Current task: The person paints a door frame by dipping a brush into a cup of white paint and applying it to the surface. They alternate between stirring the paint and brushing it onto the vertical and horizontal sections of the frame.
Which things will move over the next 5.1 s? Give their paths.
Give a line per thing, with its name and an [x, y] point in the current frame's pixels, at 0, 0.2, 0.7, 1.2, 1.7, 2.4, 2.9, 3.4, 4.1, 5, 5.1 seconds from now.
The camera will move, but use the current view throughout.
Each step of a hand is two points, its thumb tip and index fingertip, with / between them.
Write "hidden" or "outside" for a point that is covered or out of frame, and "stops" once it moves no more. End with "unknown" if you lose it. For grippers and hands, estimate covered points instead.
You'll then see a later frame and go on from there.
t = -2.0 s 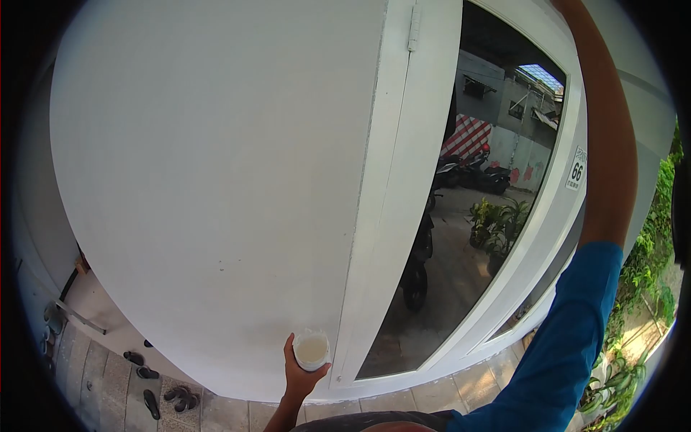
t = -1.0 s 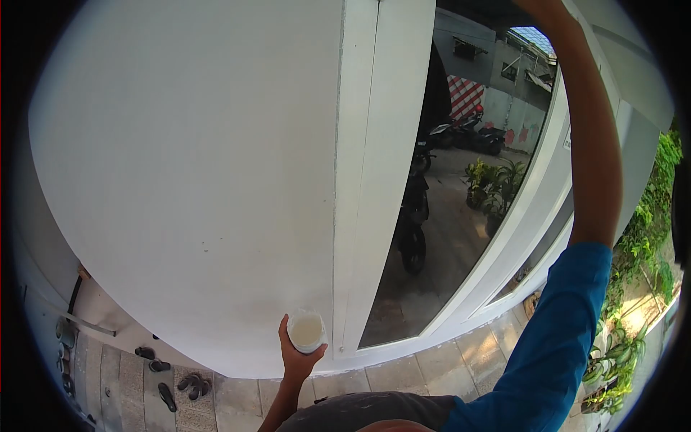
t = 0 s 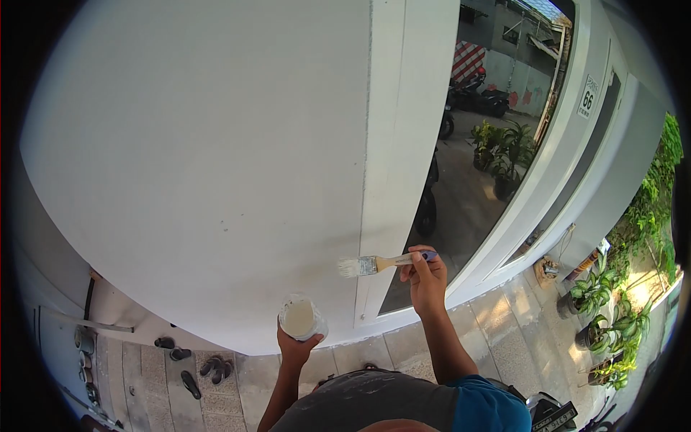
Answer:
plastic cup of white paint: [299, 318] [289, 322] [274, 331] [329, 332] [448, 318] [542, 306] [561, 254] [558, 231] [556, 246] [564, 262] [566, 261]
paintbrush with purple-tipped handle: [387, 262] [359, 276] [332, 299] [413, 312] [534, 314] [583, 337] [594, 281] [585, 224] [575, 210] [584, 228] [583, 226]
left hand: [321, 336]/[293, 311] [309, 338]/[282, 313] [293, 351]/[267, 321] [340, 354]/[325, 317] [453, 341]/[448, 305] [539, 322]/[543, 293] [560, 269]/[562, 245] [565, 245]/[553, 222] [565, 255]/[549, 240] [572, 272]/[558, 256] [573, 271]/[560, 255]
right hand: [415, 252]/[409, 251] [389, 260]/[383, 260] [358, 285]/[353, 285] [443, 308]/[437, 306] [555, 315]/[551, 313] [595, 344]/[592, 342] [604, 287]/[601, 285] [594, 224]/[590, 224] [584, 205]/[580, 207] [590, 225]/[587, 227] [590, 223]/[587, 225]

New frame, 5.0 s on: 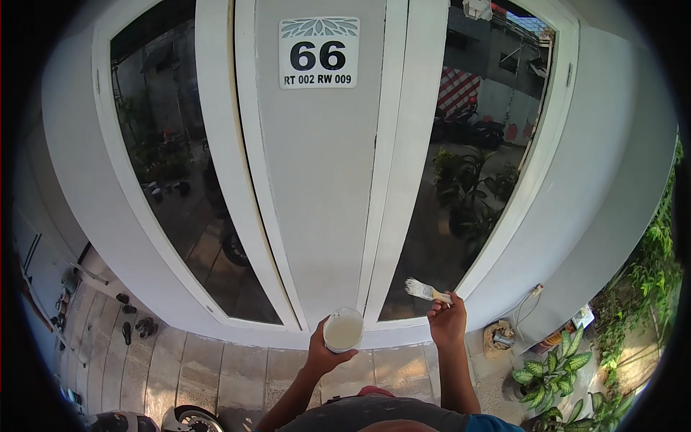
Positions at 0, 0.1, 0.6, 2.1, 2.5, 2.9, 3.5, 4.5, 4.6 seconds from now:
plastic cup of white paint: [343, 330] [349, 330] [399, 313] [408, 329] [413, 327] [417, 328] [418, 325] [393, 323] [387, 318]
paintbrush with purple-tipped handle: [435, 294] [438, 290] [474, 277] [439, 310] [442, 314] [444, 317] [447, 314] [420, 304] [415, 298]
left hand: [357, 352]/[335, 317] [363, 352]/[340, 317] [412, 330]/[384, 296] [424, 341]/[388, 317] [431, 342]/[394, 319] [435, 343]/[399, 321] [436, 339]/[401, 317] [413, 333]/[378, 315] [406, 330]/[372, 310]
right hand: [454, 292]/[446, 294] [459, 288]/[450, 290] [507, 261]/[495, 254] [444, 302]/[441, 289] [445, 313]/[443, 299] [447, 316]/[444, 303] [450, 309]/[449, 298] [425, 290]/[426, 285] [423, 281]/[424, 278]

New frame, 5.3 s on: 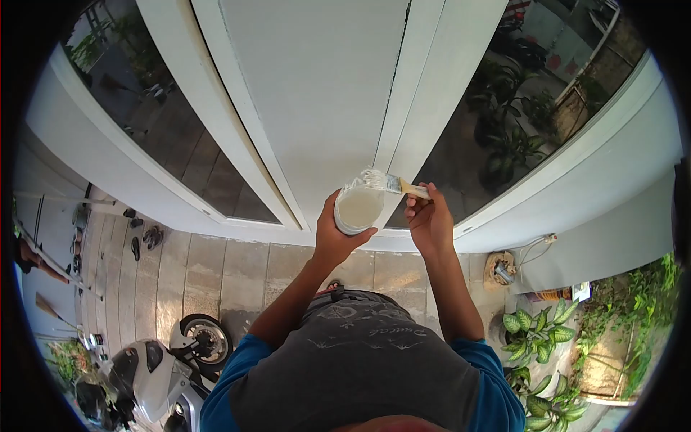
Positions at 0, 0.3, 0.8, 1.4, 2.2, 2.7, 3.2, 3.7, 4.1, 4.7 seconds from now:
plastic cup of white paint: [358, 206] [356, 199] [339, 202] [320, 211] [318, 206] stops
paintbrush with purple-tipped handle: [402, 186] [417, 180] [454, 122] [415, 120] [431, 71] [389, 164] [416, 103] [456, 44] [389, 174] [410, 120]
left hand: [374, 231]/[346, 190] [370, 227]/[347, 182] [355, 228]/[332, 187] [336, 232]/[314, 197] [333, 228]/[314, 198] stops
right hand: [433, 185]/[423, 186] [441, 181]/[428, 182] [463, 139]/[475, 125] [416, 133]/[417, 119] [431, 91]/[429, 74] [395, 172]/[392, 162] [416, 133]/[412, 120] [454, 68]/[454, 52] [397, 185]/[391, 176] [412, 147]/[406, 134]

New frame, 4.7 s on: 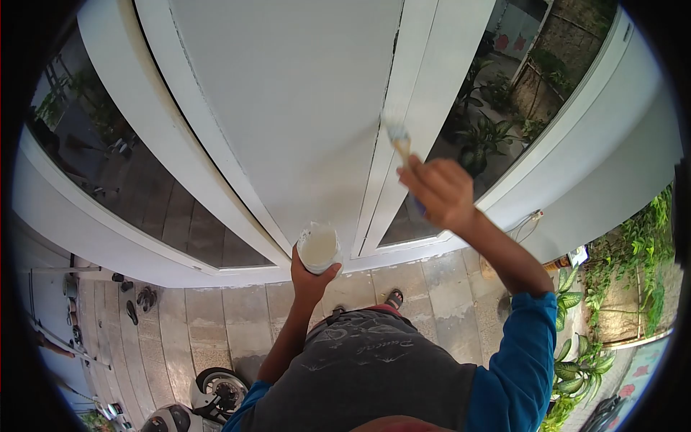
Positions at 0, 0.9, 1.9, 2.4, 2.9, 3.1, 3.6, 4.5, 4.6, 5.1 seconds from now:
plastic cup of white paint: [317, 248] [317, 251] [315, 252] [315, 253] [315, 254] [321, 255] [339, 258] [343, 318] [348, 318] [380, 294]
paintbrush with purple-tipped handle: [405, 154] [390, 208] [446, 86] [388, 203] [399, 160] [390, 184] [409, 156] [377, 250] [382, 249] [419, 231]
right hand: [411, 180]/[405, 170] [399, 214]/[393, 206] [444, 103]/[444, 87] [396, 208]/[390, 202] [405, 189]/[397, 180] [399, 194]/[394, 186] [424, 186]/[410, 175] [384, 241]/[382, 239] [389, 240]/[386, 238] [427, 224]/[424, 222]

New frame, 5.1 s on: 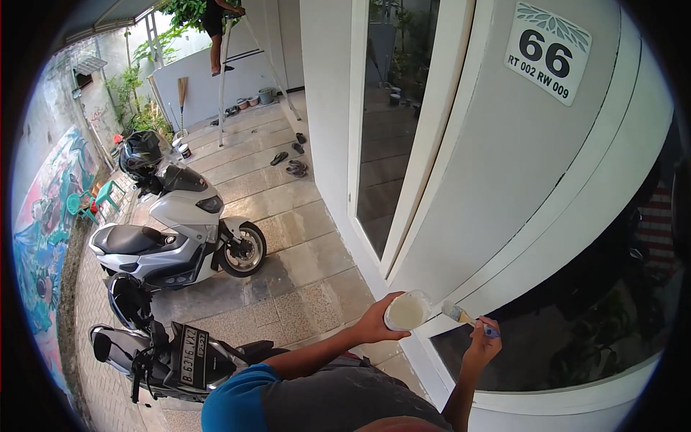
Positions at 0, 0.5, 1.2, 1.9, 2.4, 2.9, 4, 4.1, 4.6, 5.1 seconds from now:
plastic cup of white paint: [407, 312] [410, 322] [401, 298] [393, 276] [388, 258] [409, 257] [435, 266] [435, 266] [434, 268] [437, 272]
paintbrush with purple-tipped handle: [469, 320] [471, 329] [473, 320] [462, 275] [453, 239] [459, 238] [454, 252] [452, 256] [445, 261] [458, 261]
right hand: [478, 323]/[478, 320] [481, 332]/[478, 334] [480, 322]/[481, 319] [472, 278]/[471, 277] [465, 241]/[465, 239] [473, 235]/[474, 232] [453, 254]/[461, 247] [450, 256]/[458, 250] [440, 267]/[448, 257] [457, 260]/[467, 254]

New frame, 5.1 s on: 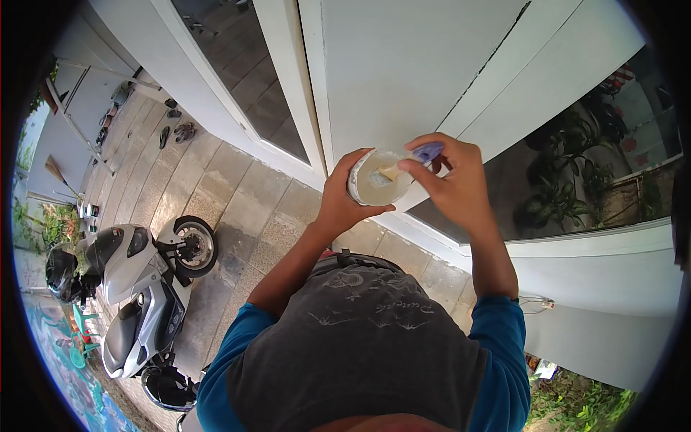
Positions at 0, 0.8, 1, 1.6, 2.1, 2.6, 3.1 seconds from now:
plastic cup of white paint: [379, 178] [382, 183] [384, 187] [392, 195] [400, 203] [405, 212] hidden
paintbrush with purple-tipped handle: [403, 166] [403, 186] [405, 189] [417, 202] [428, 216] [450, 218] [449, 232]
left hand: [393, 210]/[367, 151] [397, 211]/[372, 161] [399, 215]/[375, 163] [407, 224]/[383, 173] [414, 232]/[390, 182] [417, 240]/[390, 191] unknown
right hand: [401, 167]/[410, 150] [397, 194]/[406, 180] [399, 198]/[408, 184] [412, 211]/[420, 199] [421, 222]/[429, 211] [453, 213]/[460, 206] [448, 229]/[457, 223]

